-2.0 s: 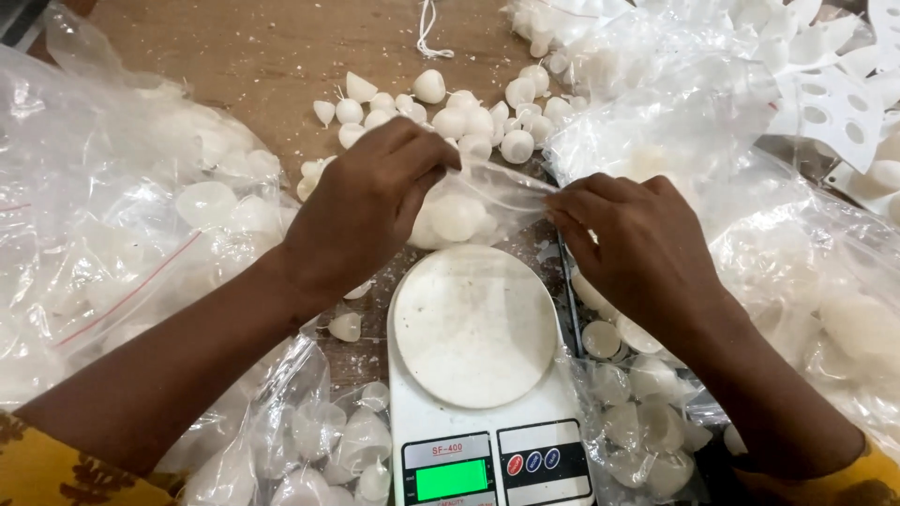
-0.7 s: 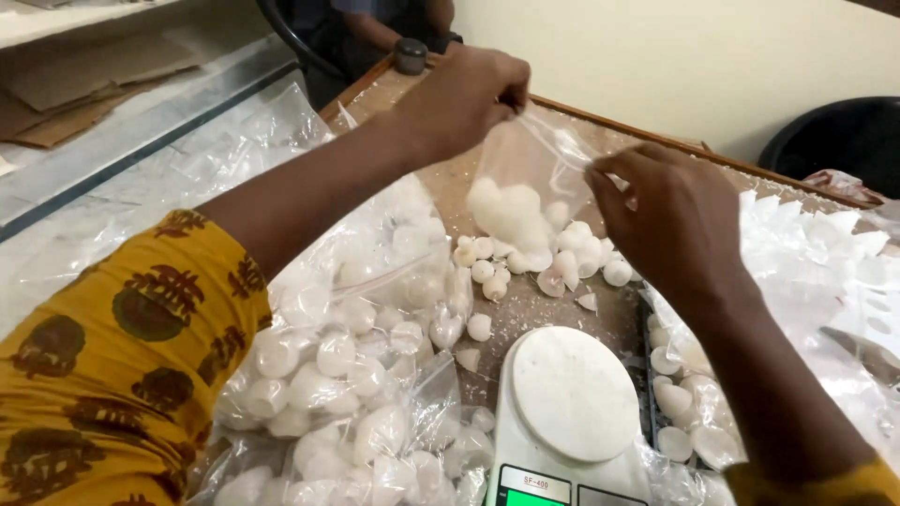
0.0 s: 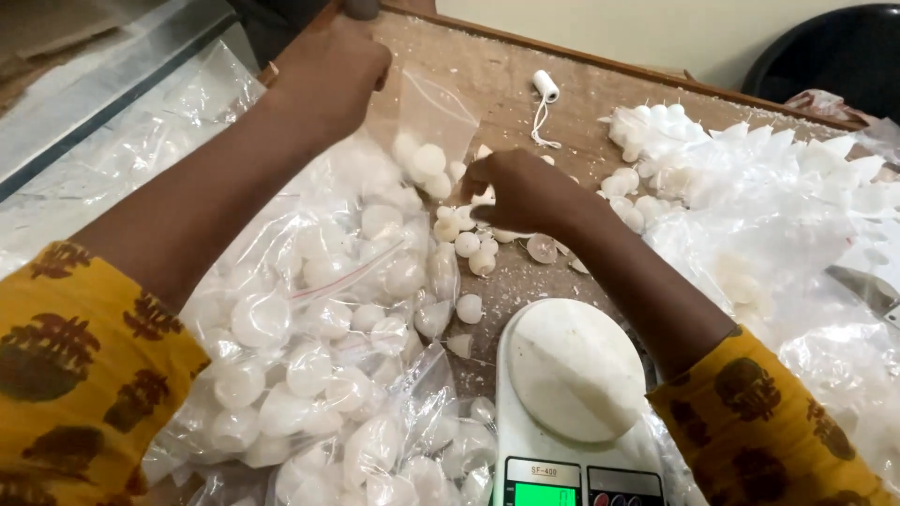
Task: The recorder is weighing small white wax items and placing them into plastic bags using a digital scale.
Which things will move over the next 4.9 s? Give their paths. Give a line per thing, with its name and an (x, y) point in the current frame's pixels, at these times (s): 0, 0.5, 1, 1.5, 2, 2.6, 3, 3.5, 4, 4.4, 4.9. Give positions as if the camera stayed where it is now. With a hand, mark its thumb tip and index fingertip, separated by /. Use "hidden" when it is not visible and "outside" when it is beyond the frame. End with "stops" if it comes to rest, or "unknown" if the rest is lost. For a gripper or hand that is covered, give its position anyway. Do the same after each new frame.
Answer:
small clear zip bag of wax pieces: (427, 141) (465, 145) stops
cream-colored wax dome: hidden hidden hidden hidden (674, 304) (623, 370) (640, 459) outside hidden hidden hidden
off-white wax dome with wick: hidden hidden hidden hidden (524, 309) (612, 342) (622, 342) (636, 342) stops
left hand: (361, 78)/(373, 82) (442, 308)/(450, 301) (448, 335)/(476, 315) (467, 332)/(491, 324) (500, 331)/(516, 304) (559, 372)/(580, 342) (580, 395)/(607, 353) outside outside outside/(655, 495) (598, 421)/(612, 381)
right hand: (474, 203)/(461, 184) (478, 299)/(440, 242) (504, 299)/(452, 225) (529, 276)/(507, 240) (620, 324)/(619, 299) (621, 403)/(586, 351) (616, 412)/(589, 343) (624, 411)/(607, 356) (614, 423)/(590, 378) (621, 436)/(603, 406) (624, 386)/(615, 349)

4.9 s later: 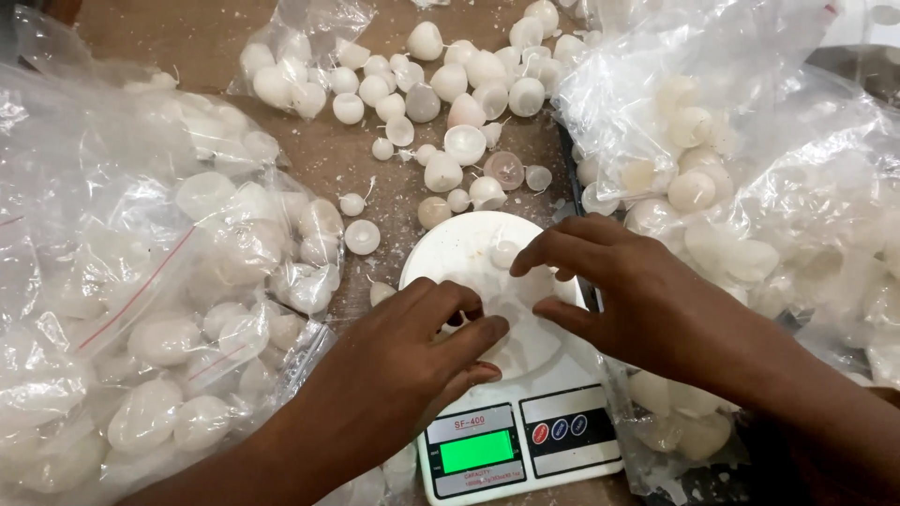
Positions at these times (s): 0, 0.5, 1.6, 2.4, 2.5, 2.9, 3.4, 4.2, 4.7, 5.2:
tiny white wax dome: (505, 254) (505, 254) hidden hidden hidden hidden hidden hidden (574, 270) (561, 274)
small off-white wax cone: (381, 294) hidden hidden hidden (389, 298) (438, 293) (462, 324) stops
medium white wax dome: (361, 236) (361, 236) (361, 236) (361, 236) (361, 236) (361, 236) (383, 246) (435, 204) (510, 258) (484, 245)
left hand: (486, 379)/(498, 327) (479, 363)/(469, 248) (447, 314)/(466, 267) (370, 342)/(386, 282) (366, 330)/(386, 268) (421, 315)/(445, 265) (354, 256)/(372, 226) (445, 234)/(438, 193) (506, 275)/(520, 231) (494, 270)/(503, 219)
right hand: (536, 317)/(524, 274) (542, 342)/(515, 274) (557, 294)/(538, 260) (577, 289)/(567, 249) (574, 289)/(562, 250) (558, 287)/(551, 257) (549, 306)/(532, 279) (559, 287)/(552, 257) (540, 288)/(538, 224) (550, 284)/(542, 253)

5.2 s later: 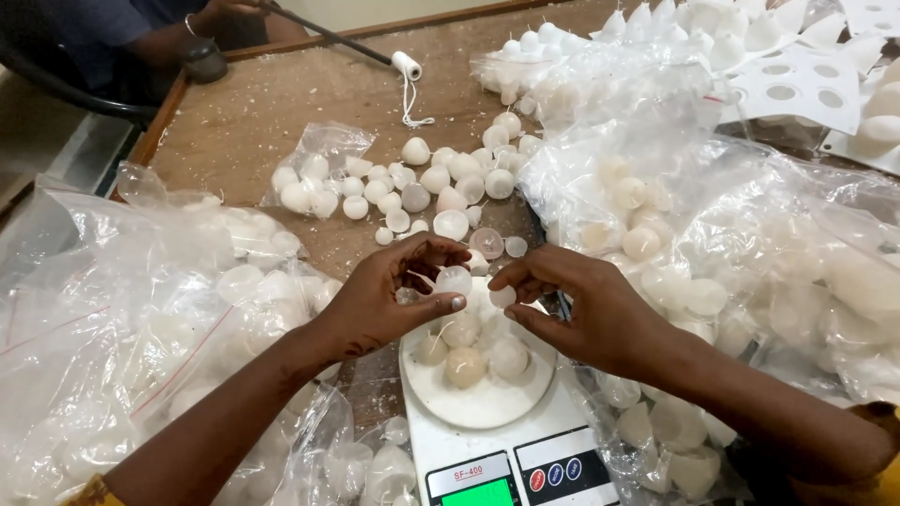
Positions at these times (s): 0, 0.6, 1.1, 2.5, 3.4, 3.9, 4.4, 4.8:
tiny white wax dome: (502, 295) hidden hidden (511, 332) stops
large white wax dome with wick: hidden hidden hidden (420, 247) (457, 265) (468, 294) (461, 294) (471, 299)
left hand: (461, 304)/(468, 262) (460, 308)/(468, 277) (452, 308)/(478, 267) (399, 266)/(427, 231) (470, 297)/(478, 233) (491, 328)/(484, 276) (479, 306)/(464, 256) (474, 294)/(461, 257)
right hand: (514, 313)/(504, 287) (509, 333)/(506, 304) (511, 330)/(497, 308) (517, 334)/(507, 291) (541, 325)/(510, 316) (511, 324)/(505, 261) (492, 322)/(485, 254) (494, 319)/(489, 249)

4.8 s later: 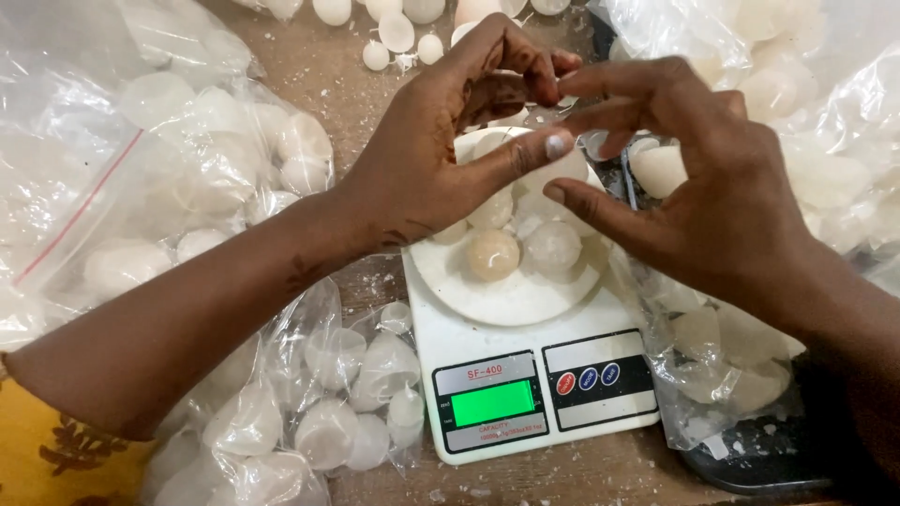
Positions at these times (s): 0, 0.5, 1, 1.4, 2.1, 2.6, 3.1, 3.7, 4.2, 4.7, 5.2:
large white wax dome with wick: (554, 166) (556, 162) (566, 146) (557, 173) (545, 180) (548, 188) (550, 185) (545, 190) stops
left hand: (562, 157)/(548, 94) (534, 133)/(548, 89) (522, 139)/(544, 104) (524, 141)/(542, 108) (530, 154)/(552, 127) (538, 188)/(551, 141) (548, 195)/(562, 133) (542, 195)/(564, 131) (540, 194)/(562, 133) (541, 194)/(557, 155) (551, 183)/(554, 136)
right hand: (565, 202)/(587, 88) (588, 178)/(587, 102) (575, 195)/(576, 130) (591, 187)/(562, 157) (586, 175)/(572, 147) (580, 195)/(589, 155) (578, 197)/(601, 139) (575, 195)/(595, 137) (575, 200)/(592, 139) stops

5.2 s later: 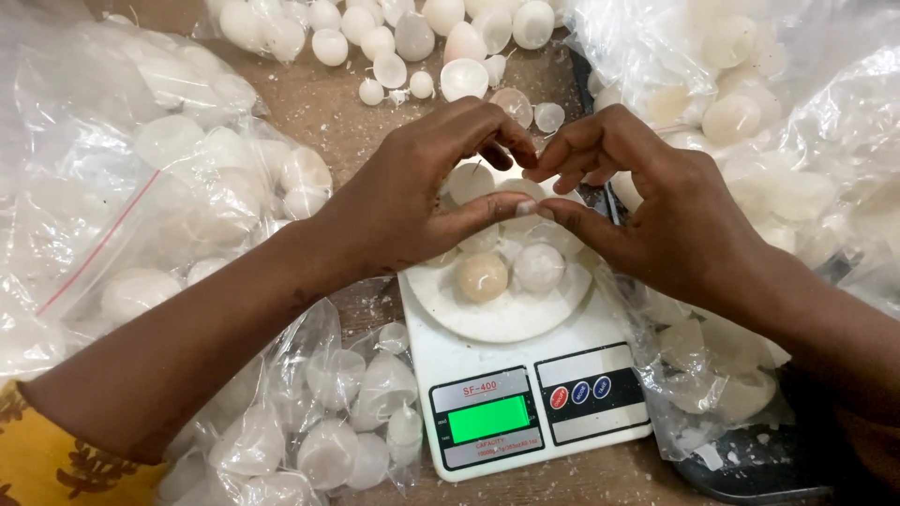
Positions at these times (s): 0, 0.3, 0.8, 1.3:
tiny white wax dome: (565, 240) (565, 240) (565, 240) (570, 203)
left hand: (524, 201)/(526, 157) (518, 192)/(521, 161) (520, 183)/(516, 154) (529, 200)/(529, 161)
right hand: (549, 219)/(563, 160) (550, 216)/(560, 160) (587, 272)/(564, 233) (590, 228)/(571, 187)

